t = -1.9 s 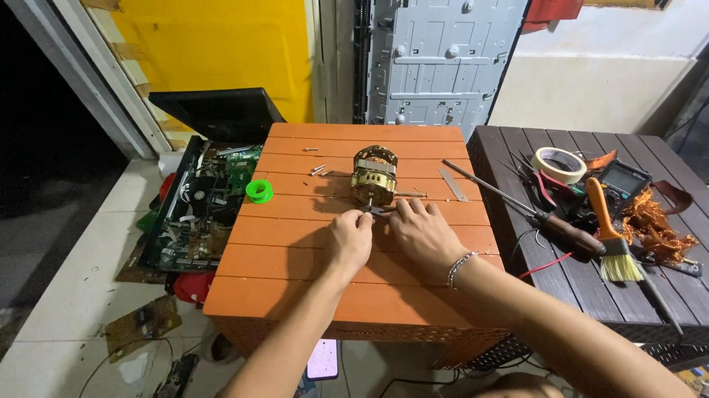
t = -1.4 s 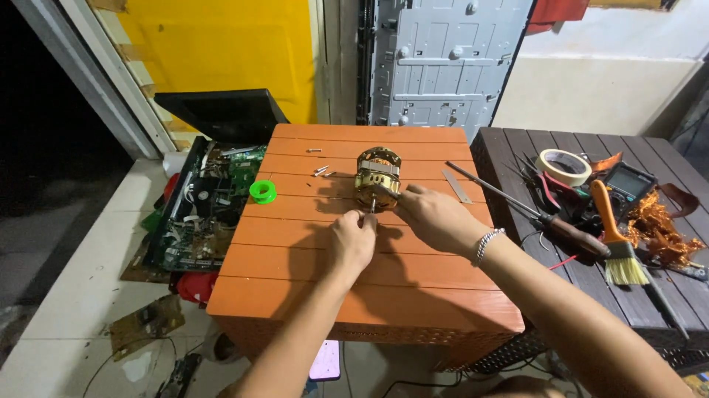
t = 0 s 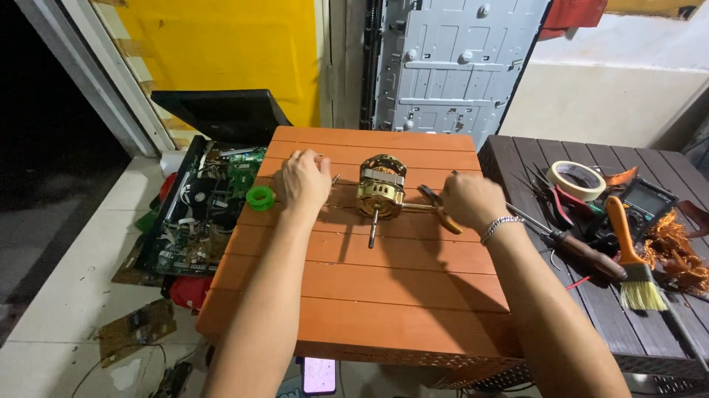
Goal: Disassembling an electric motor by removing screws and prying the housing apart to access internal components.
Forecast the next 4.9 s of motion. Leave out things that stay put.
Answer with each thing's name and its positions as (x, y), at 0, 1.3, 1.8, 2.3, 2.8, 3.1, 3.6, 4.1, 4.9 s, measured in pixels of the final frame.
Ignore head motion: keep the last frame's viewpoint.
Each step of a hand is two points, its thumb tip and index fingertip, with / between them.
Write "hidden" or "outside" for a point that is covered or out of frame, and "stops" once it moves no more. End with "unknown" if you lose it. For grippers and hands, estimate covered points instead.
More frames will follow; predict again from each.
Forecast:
brass motor housing with rotor and shaft: (379, 199) (396, 198) (396, 194) (386, 186) (382, 180) (378, 177) (334, 159) (344, 160) (392, 172)
stator with copper windings: (382, 178) (400, 183) (409, 173) (406, 172) (419, 163) (455, 143) (423, 167) (400, 203) (400, 212)
brass motor end cap: (383, 164) (413, 170) hidden hidden hidden (422, 164) stops
left hand: (325, 161)/(319, 163) (402, 213)/(390, 172) (402, 199)/(395, 148) (410, 210)/(384, 142) (405, 206)/(380, 142) (403, 199)/(371, 140) (365, 164)/(313, 137) (371, 176)/(327, 138) (399, 184)/(405, 156)
right hand: (448, 193)/(454, 199) (433, 171)/(442, 170) (416, 190)/(419, 158) (398, 206)/(414, 152) (407, 191)/(429, 137) (432, 165)/(468, 121) (405, 190)/(431, 138) (397, 231)/(400, 184) (407, 185)/(410, 159)

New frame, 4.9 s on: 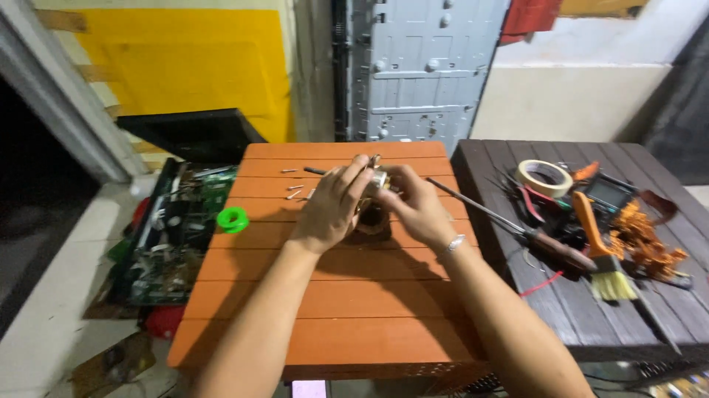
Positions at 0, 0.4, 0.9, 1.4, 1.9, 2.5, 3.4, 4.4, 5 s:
brass motor housing with rotor and shaft: (366, 182) (373, 188) (373, 183) (366, 173) (361, 179) (351, 178) (350, 181) (366, 184) (377, 180)
left hand: (371, 195)/(374, 167) (375, 195)/(373, 163) (372, 195)/(377, 163) (382, 179)/(365, 149) (374, 177)/(359, 160) (364, 173)/(351, 157) (330, 163)/(357, 158) (364, 177)/(375, 166) (365, 180)/(367, 174)
right hand: (379, 195)/(380, 170) (375, 203)/(380, 167) (377, 190)/(385, 167) (373, 198)/(386, 166) (358, 202)/(370, 186) (354, 209)/(366, 181) (362, 203)/(377, 171) (370, 195)/(371, 184) (399, 175)/(385, 183)

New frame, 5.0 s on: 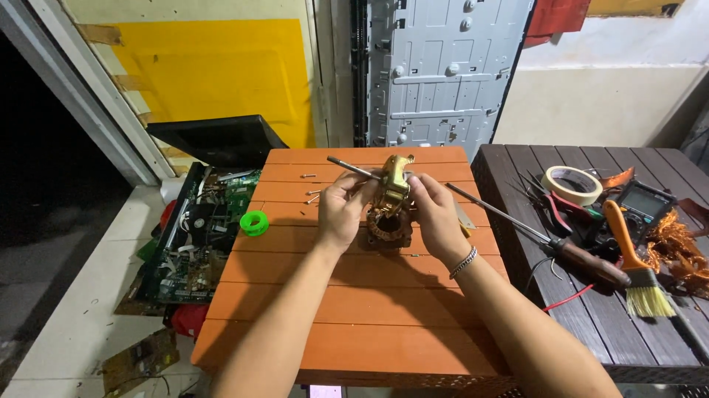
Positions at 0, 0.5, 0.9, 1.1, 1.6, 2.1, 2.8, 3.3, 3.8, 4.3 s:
brass motor housing with rotor and shaft: (394, 182) (402, 196) (369, 173) (318, 147) (309, 160) (333, 164) (342, 168) (348, 172) (347, 172) (337, 171)
flat metal blade: (463, 216) (463, 216) (463, 216) (463, 216) (463, 216) (464, 207) (405, 167) (392, 169) (396, 158) (402, 161)
left hand: (382, 183)/(384, 177) (416, 196)/(398, 160) (373, 181)/(365, 161) (322, 140)/(318, 137) (327, 164)/(289, 156) (345, 175)/(317, 157) (362, 167)/(315, 163) (372, 166)/(344, 169) (370, 164)/(335, 164) (363, 164)/(330, 164)
right hand: (417, 178)/(402, 186) (412, 180)/(402, 187) (461, 150)/(437, 159) (485, 142)/(467, 145) (472, 218)/(477, 215) (466, 210)/(474, 206) (409, 176)/(409, 169) (399, 178)/(400, 174) (402, 163)/(403, 160) (405, 167)/(408, 165)

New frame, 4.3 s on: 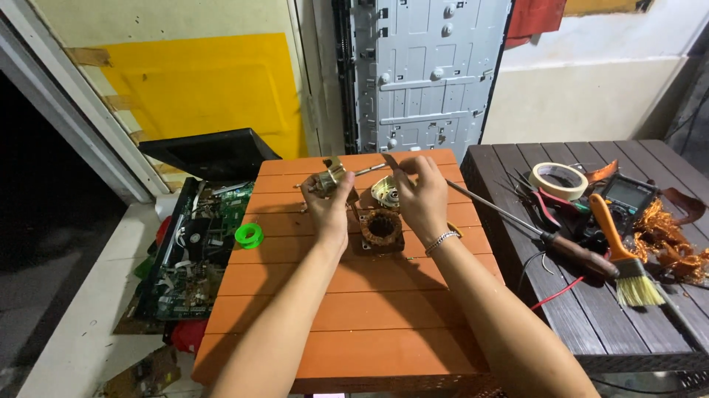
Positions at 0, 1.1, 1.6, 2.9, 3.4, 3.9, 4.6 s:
brass motor housing with rotor and shaft: (331, 178) (355, 185) (366, 190) (357, 192) stops
flat metal blade: (393, 165) (399, 167) (397, 164) (393, 167) (382, 173) (379, 173) (389, 167)
left hand: (356, 170)/(324, 172) (379, 198)/(348, 149) (384, 204)/(354, 158) (376, 203)/(347, 164) stops
right hand: (397, 171)/(400, 168) (403, 178)/(404, 176) (400, 173)/(402, 173) (398, 169)/(398, 169) (387, 175)/(391, 176) (384, 179)/(383, 180) (397, 171)/(396, 169)

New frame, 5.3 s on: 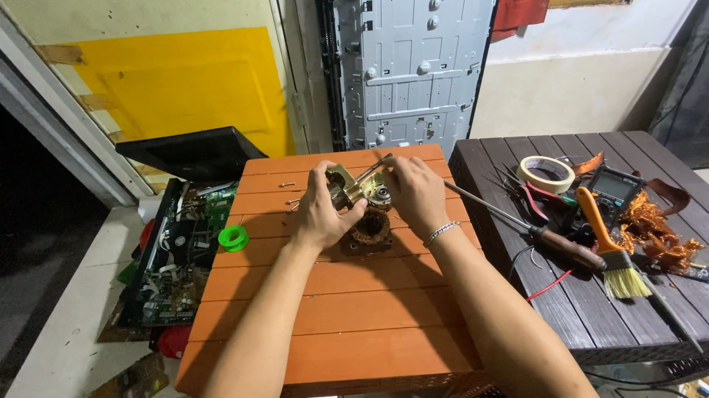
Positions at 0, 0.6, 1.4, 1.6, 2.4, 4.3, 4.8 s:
right hand: (388, 168)/(386, 165) (379, 176)/(376, 168) (390, 176)/(397, 183) (387, 173)/(392, 181) (382, 163)/(378, 158) (373, 183)/(380, 190) (381, 168)/(375, 154)

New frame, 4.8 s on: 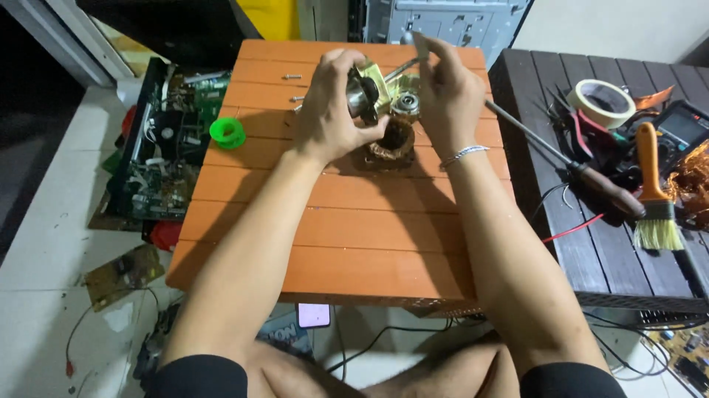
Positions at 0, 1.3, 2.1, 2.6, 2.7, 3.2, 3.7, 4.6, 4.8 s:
flat metal blade: (421, 48) (420, 47) (419, 51) (388, 68) (400, 55) (423, 49) (415, 50) (385, 54) (401, 52)
left hand: (383, 114)/(362, 56) (389, 116)/(369, 56) (391, 119)/(372, 57) (394, 118)/(372, 58) (392, 118)/(372, 56) (390, 117)/(368, 56) (386, 111)/(354, 52) (375, 94)/(364, 60) (388, 108)/(360, 61)
right hand: (421, 66)/(419, 45) (422, 62)/(424, 50) (423, 60)/(422, 48) (404, 77)/(398, 59) (408, 72)/(404, 57) (425, 62)/(423, 47) (419, 67)/(423, 56) (400, 74)/(402, 53) (408, 67)/(409, 48)

